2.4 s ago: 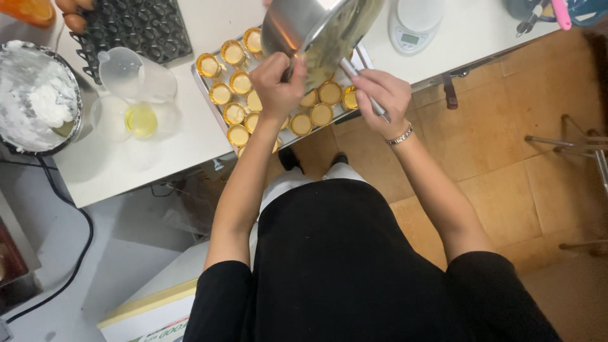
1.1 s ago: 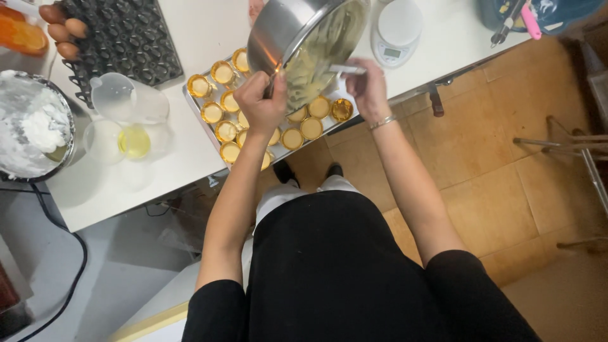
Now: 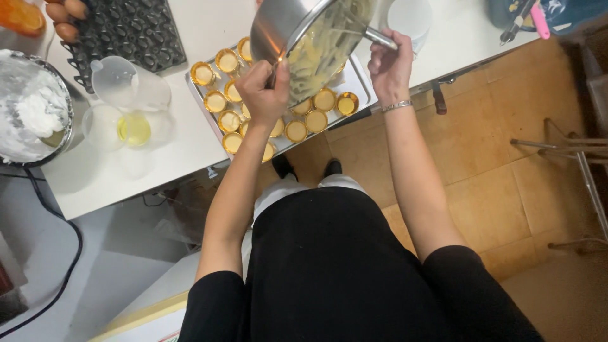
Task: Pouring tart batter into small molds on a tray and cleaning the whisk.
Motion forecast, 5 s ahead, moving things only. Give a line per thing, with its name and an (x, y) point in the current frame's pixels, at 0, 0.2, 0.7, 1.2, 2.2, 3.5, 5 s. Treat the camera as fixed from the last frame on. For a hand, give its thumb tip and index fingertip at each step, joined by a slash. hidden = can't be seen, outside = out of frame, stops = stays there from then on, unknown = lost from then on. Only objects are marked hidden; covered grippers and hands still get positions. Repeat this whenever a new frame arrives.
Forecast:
metal balloon whisk: (361, 28) (331, 68) (351, 58) (366, 40) (363, 50) (327, 101) (333, 109)
left hand: (285, 61)/(267, 87) (284, 59)/(266, 86) (294, 62)/(276, 86) (300, 65)/(279, 88) (300, 64)/(278, 86) (310, 79)/(286, 96) (312, 82)/(290, 96)
right hand: (392, 34)/(381, 36) (377, 56)/(367, 59) (391, 53)/(382, 55) (404, 43)/(394, 45) (403, 54)/(388, 53) (324, 125)/(323, 118) (338, 134)/(334, 123)

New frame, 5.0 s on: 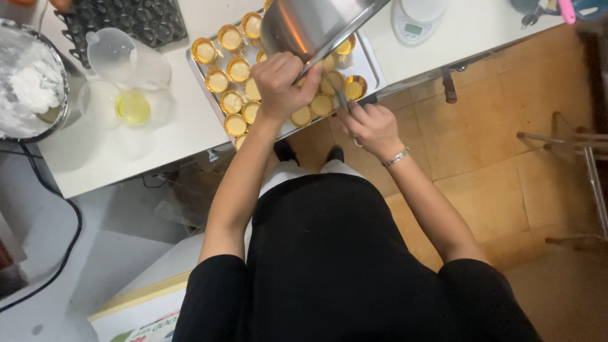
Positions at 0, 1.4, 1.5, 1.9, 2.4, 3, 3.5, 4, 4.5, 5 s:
stainless steel mixing bowl: (321, 19) (323, 7) (328, 7) (327, 11) (334, 12) (327, 9) (309, 9) (283, 7) outside outside
metal balloon whisk: (339, 93) (373, 39) (369, 36) (372, 42) (376, 52) (374, 73) (376, 81) (375, 77) (375, 69) outside
left hand: (318, 62)/(294, 77) (317, 58)/(291, 75) (320, 59)/(294, 74) (323, 60)/(297, 74) (328, 62)/(299, 79) (323, 63)/(297, 77) (288, 35)/(268, 62) (223, 10)/(228, 46) outside (170, 7)/outside
right hand: (344, 120)/(339, 108) (403, 35)/(388, 38) (398, 34)/(382, 36) (404, 42)/(388, 44) (411, 52)/(396, 53) (408, 68)/(394, 71) (411, 80)/(398, 81) (409, 78)/(397, 79) (418, 71)/(405, 72) outside

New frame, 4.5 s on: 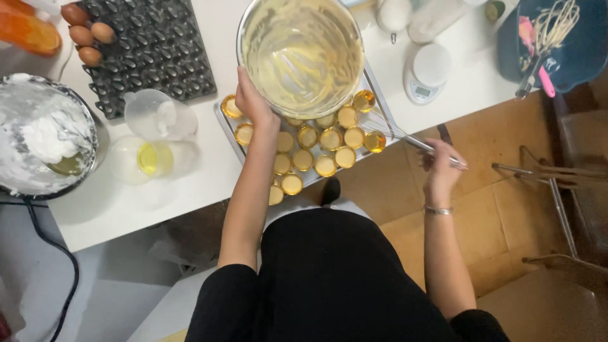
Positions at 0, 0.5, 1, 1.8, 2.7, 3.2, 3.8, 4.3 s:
stainless steel mixing bowl: (300, 55) (273, 33) (266, 17) (262, 23) (250, 24) stops
metal balloon whisk: (401, 135) (357, 57) (292, 49) (277, 51) (281, 50) (275, 40) outside (329, 3)
white paper tissue: hidden hidden hidden hidden hidden hidden (348, 15) outside
left hand: (239, 70)/(252, 65) (212, 72)/(232, 58) (206, 55)/(227, 42) (206, 61)/(222, 43) (289, 78)/(303, 77) (292, 72)/(290, 76) (344, 26)/(333, 23) (348, 28)/(340, 30)
right hand: (440, 141)/(427, 140) (398, 69)/(385, 67) (319, 77)/(313, 67) (304, 72)/(299, 60) (301, 104)/(298, 85) (338, 26)/(331, 25) (350, 6)/(352, 4) outside

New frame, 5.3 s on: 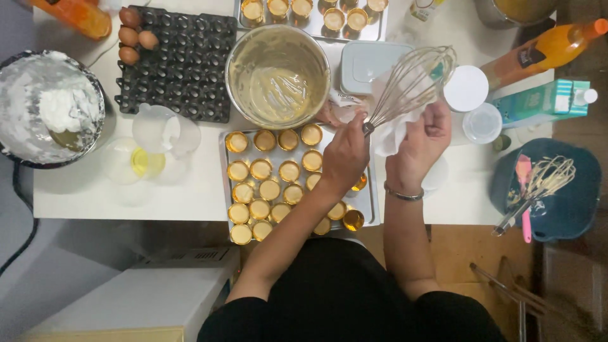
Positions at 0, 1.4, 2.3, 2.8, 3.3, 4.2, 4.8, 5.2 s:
metal balloon whisk: (397, 95) (352, 128) (374, 166) (378, 152) (378, 149) (385, 156) (389, 159) (399, 181)
white paper tissue: (395, 119) (395, 182) (445, 172) (384, 184) (381, 184) (402, 181) (393, 205) (405, 182)
left hand: (362, 135)/(361, 111) (318, 167)/(315, 143) (331, 191)/(324, 165) (329, 188)/(324, 168) (328, 188)/(321, 171) (337, 197)/(327, 184) (331, 189)/(323, 182) (336, 200)/(333, 194)
right hand: (407, 111)/(418, 95) (432, 192)/(435, 186) (446, 185)/(473, 176) (379, 191)/(378, 192) (381, 194)/(378, 201) (402, 192)/(413, 205) (383, 210)/(392, 209) (402, 190)/(420, 160)

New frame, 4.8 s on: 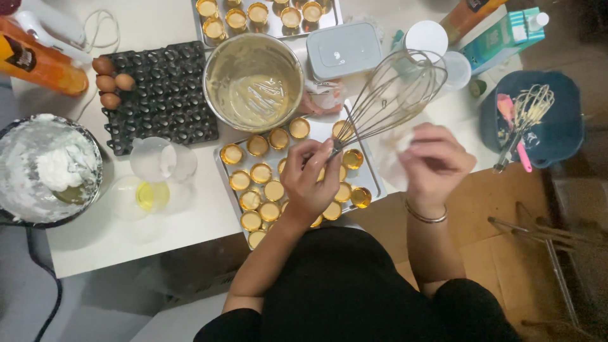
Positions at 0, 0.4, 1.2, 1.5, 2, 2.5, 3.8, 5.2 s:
metal balloon whisk: (382, 105) (396, 122) (388, 110) (391, 107) (397, 110) (405, 104) (387, 110) (390, 134)
white paper tissue: (397, 144) (401, 124) (447, 110) (364, 164) (389, 153) (377, 157) (458, 116) (436, 125)
left hand: (338, 151)/(330, 141) (345, 160)/(342, 150) (352, 161)/(338, 149) (346, 157)/(337, 148) (345, 159)/(346, 150) (356, 159)/(349, 148) (354, 168)/(353, 151) (353, 181)/(351, 160)
right hand: (390, 153)/(398, 147) (401, 131)/(409, 100) (442, 111)/(459, 105) (378, 146)/(384, 141) (394, 146)/(419, 136) (388, 148)/(401, 140) (462, 112)/(480, 100) (437, 131)/(456, 104)

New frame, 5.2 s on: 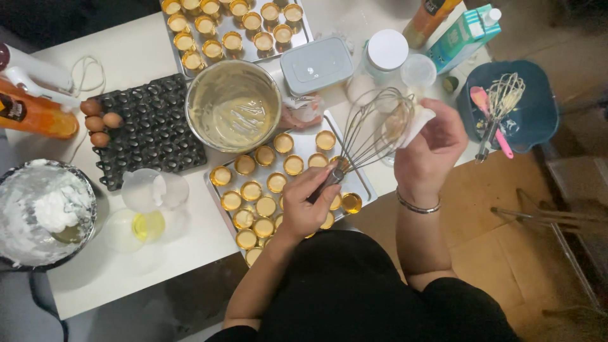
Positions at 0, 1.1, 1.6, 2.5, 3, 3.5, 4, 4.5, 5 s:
metal balloon whisk: (367, 138) (388, 153) (370, 142) (390, 156) (375, 140) (394, 162) (392, 150) (402, 153) (401, 157)
white paper tissue: (407, 123) (438, 114) (394, 134) (456, 122) (391, 153) (456, 126) (394, 151) (404, 159) (452, 131)
left hand: (338, 186)/(333, 166) (345, 196)/(345, 173) (345, 200)/(352, 192) (348, 212)/(358, 191) (347, 197)/(338, 181) (353, 203)/(342, 186) (352, 198)/(345, 180) stops
right hand: (407, 129)/(423, 102) (427, 126)/(447, 115) (403, 134)/(406, 114) (464, 126)/(476, 115) (391, 161)/(403, 139) (458, 131)/(473, 115) (413, 146)/(406, 132) (402, 172)/(407, 152) (464, 136)/(469, 119)

